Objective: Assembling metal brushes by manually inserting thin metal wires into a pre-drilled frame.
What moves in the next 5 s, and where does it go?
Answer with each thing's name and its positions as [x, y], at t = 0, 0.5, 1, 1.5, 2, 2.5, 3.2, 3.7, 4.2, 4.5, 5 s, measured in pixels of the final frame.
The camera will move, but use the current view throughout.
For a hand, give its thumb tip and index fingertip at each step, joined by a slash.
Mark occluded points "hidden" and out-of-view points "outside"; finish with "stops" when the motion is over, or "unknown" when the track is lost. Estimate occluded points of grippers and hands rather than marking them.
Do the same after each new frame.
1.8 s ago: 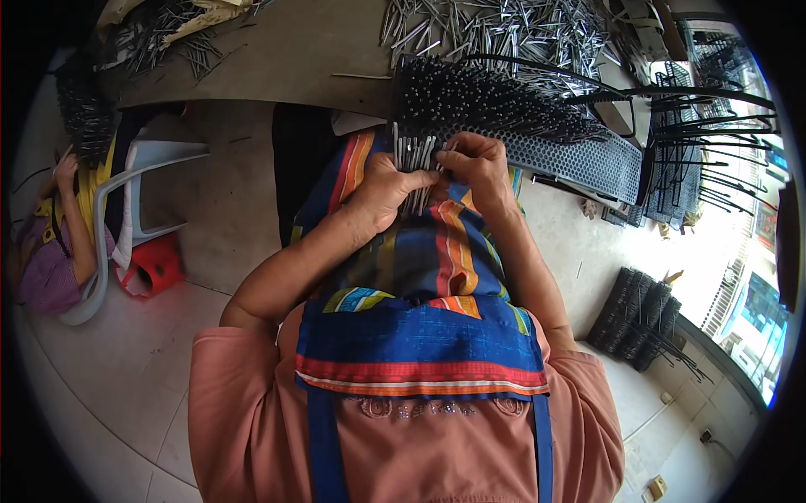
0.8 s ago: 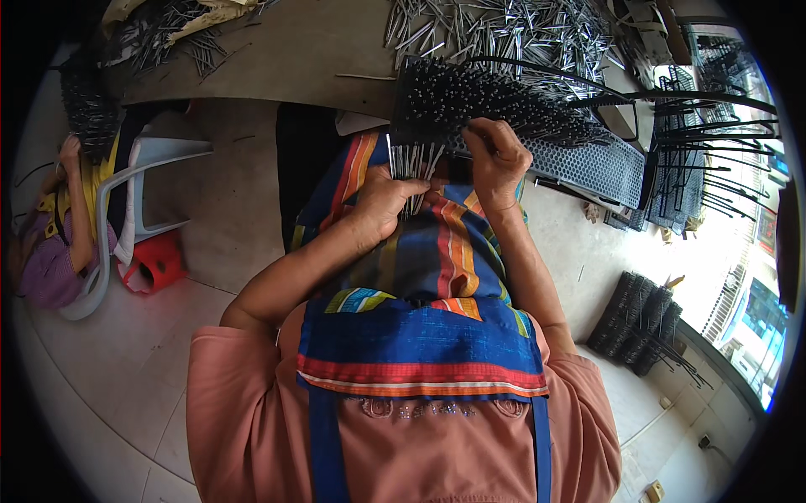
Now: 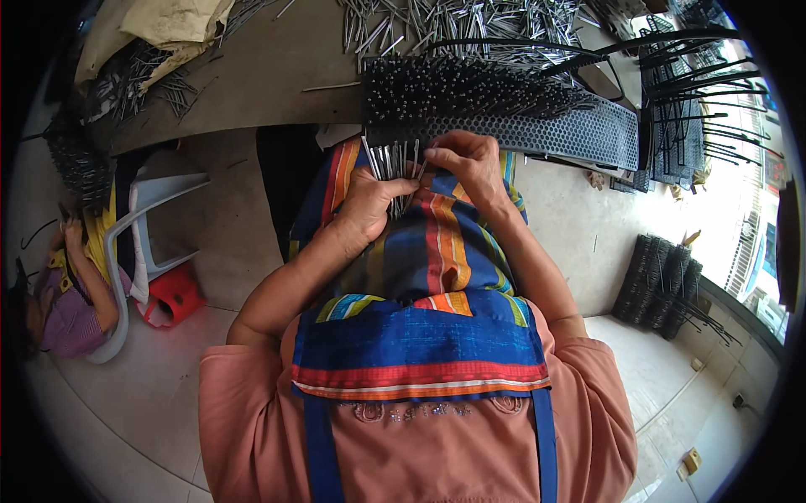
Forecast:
bundle of thin metal wires: [393, 166] [404, 169] [402, 164] [412, 163] [409, 163] [417, 165] [412, 163] [412, 163] [415, 165] [406, 162] [398, 158]
left hand: [417, 183]/[422, 164] [417, 184]/[425, 175] [420, 181]/[425, 166] [432, 170]/[435, 159] [427, 177]/[431, 168] [437, 179]/[443, 165] [430, 174]/[433, 167] [429, 175]/[433, 166] [439, 176]/[443, 165] [427, 167]/[432, 160] [416, 171]/[421, 164]
right hand: [435, 148]/[435, 145] [472, 113]/[473, 112] [450, 116]/[450, 108] [448, 151]/[451, 158] [472, 109]/[471, 99] [443, 156]/[447, 157] [481, 110]/[483, 100] [474, 113]/[474, 94] [441, 162]/[443, 166] [455, 140]/[453, 142] [460, 132]/[462, 134]

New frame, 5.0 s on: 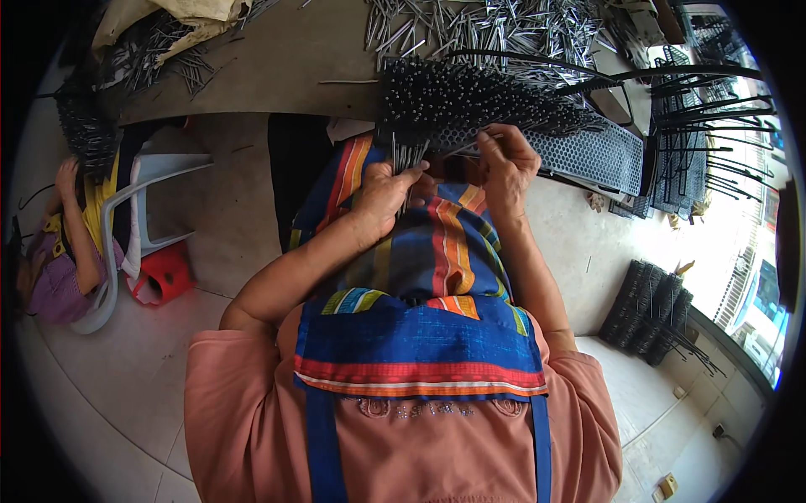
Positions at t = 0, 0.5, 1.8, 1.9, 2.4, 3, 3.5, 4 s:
bundle of thin metal wires: [408, 160] [408, 165] [374, 165] [371, 164] [373, 164] [382, 165] stops
left hand: [424, 175]/[430, 168] [424, 179]/[429, 172] [386, 180]/[389, 167] [383, 178]/[386, 165] [387, 173]/[394, 164] [391, 180]/[398, 164] [407, 174]/[416, 169] [396, 174]/[406, 165]
right hand: [472, 141]/[474, 143] [469, 130]/[472, 125] [400, 129]/[401, 120] [396, 131]/[398, 123] [434, 124]/[434, 124] [426, 132]/[424, 125] [418, 157]/[418, 160] [444, 131]/[445, 125]

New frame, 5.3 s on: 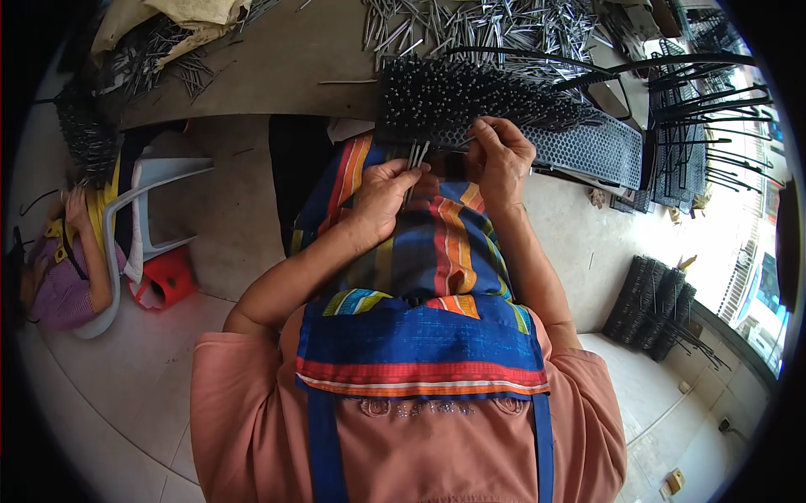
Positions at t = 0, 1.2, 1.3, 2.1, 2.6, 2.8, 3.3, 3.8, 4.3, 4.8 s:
left hand: [420, 171]/[429, 168] [414, 167]/[428, 171] [414, 166]/[427, 170] [445, 184]/[454, 184] [432, 176]/[441, 172] [400, 134]/[409, 119] [378, 31]/[381, 16] [461, 2]/outside [475, 57]/[515, 25] [507, 51]/[518, 36]
right hand: [474, 124]/[471, 128] [476, 127]/[478, 125] [473, 128]/[475, 124] [452, 159]/[451, 157] [471, 130]/[472, 120] [462, 153]/[466, 130] [465, 140]/[468, 124] [481, 137]/[482, 124] [468, 178]/[467, 173] [466, 178]/[467, 175]

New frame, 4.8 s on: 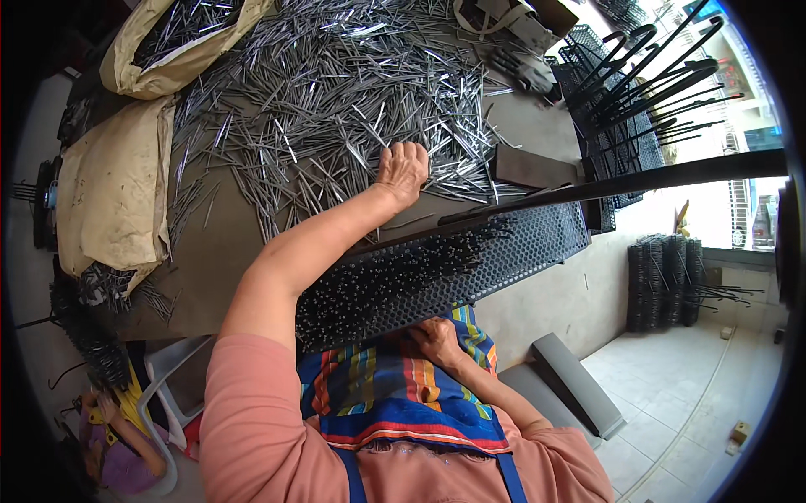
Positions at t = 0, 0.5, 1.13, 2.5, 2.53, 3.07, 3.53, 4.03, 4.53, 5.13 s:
black perforated brush frame: [447, 272] [447, 272] [447, 272] [433, 247] [431, 248] [395, 206] [382, 240] stops
bundle of thin metal wires: hidden [303, 101] [276, 119] [293, 346] [288, 345] [219, 298] [263, 329] [372, 379] [367, 334] [347, 315]
left hand: [408, 176]/[412, 152] [323, 126]/[322, 121] [297, 123]/[293, 114] [313, 350]/[311, 341] [308, 347]/[306, 339] [242, 292]/[236, 287] [293, 339]/[284, 320] [389, 399]/[396, 373] [384, 349]/[386, 330] [368, 329]/[366, 315]
right hand: [411, 330]/[412, 327] [393, 343]/[389, 336] [319, 121]/[304, 130] [572, 224]/[580, 220] [570, 226]/[579, 222] [542, 222]/[564, 221] [450, 290]/[454, 266] [389, 346]/[353, 336] [394, 322]/[395, 325] [401, 251]/[394, 248]

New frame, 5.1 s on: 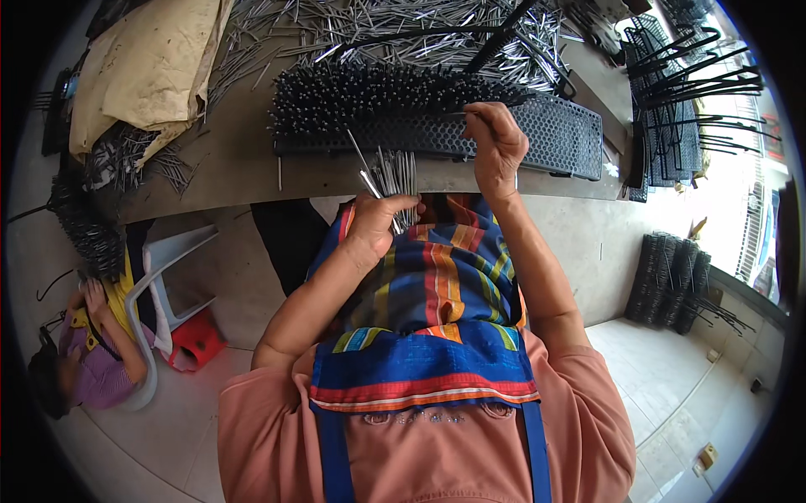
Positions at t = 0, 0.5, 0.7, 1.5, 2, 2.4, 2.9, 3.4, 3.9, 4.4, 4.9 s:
bundle of thin metal wires: [394, 184] [407, 176] [406, 174] [410, 172] [412, 169] [414, 165] [410, 170] [415, 170] [410, 169] [370, 178] [370, 174]
left hand: [415, 202]/[414, 188] [425, 193]/[423, 182] [424, 192]/[423, 178] [430, 190]/[428, 177] [434, 189]/[434, 175] [435, 187]/[434, 169] [434, 191]/[435, 174] [435, 188]/[434, 177] [430, 189]/[430, 175] [399, 191]/[394, 180] [394, 188]/[392, 180]
right hand: [473, 118]/[468, 113] [456, 113]/[451, 105] [450, 112]/[447, 102] [476, 108]/[477, 107] [462, 111]/[462, 102] [462, 115]/[459, 100] [473, 134]/[473, 138] [482, 114]/[483, 110] [465, 131]/[469, 126] [427, 124]/[427, 124] [402, 116]/[403, 111]

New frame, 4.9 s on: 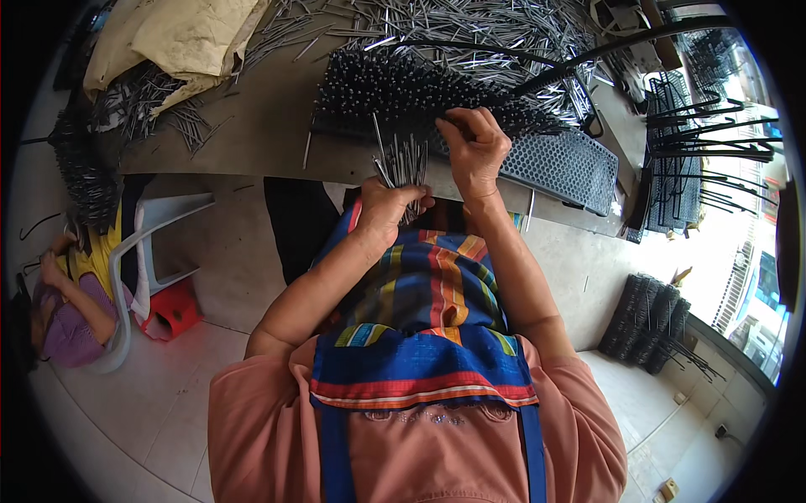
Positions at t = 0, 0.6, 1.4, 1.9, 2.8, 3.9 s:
bundle of thin metal wires: [403, 171] [394, 172] [418, 180] [426, 178] [425, 231] [414, 185]
left hand: [424, 189]/[424, 181] [415, 191]/[415, 181] [411, 182]/[411, 169] [422, 180]/[423, 168] [433, 259]/[442, 233] [431, 205]/[432, 193]
right hand: [449, 121]/[452, 116] [456, 122]/[460, 111] [473, 123]/[475, 110] [467, 118]/[467, 106] [431, 185]/[414, 166] [482, 135]/[486, 130]

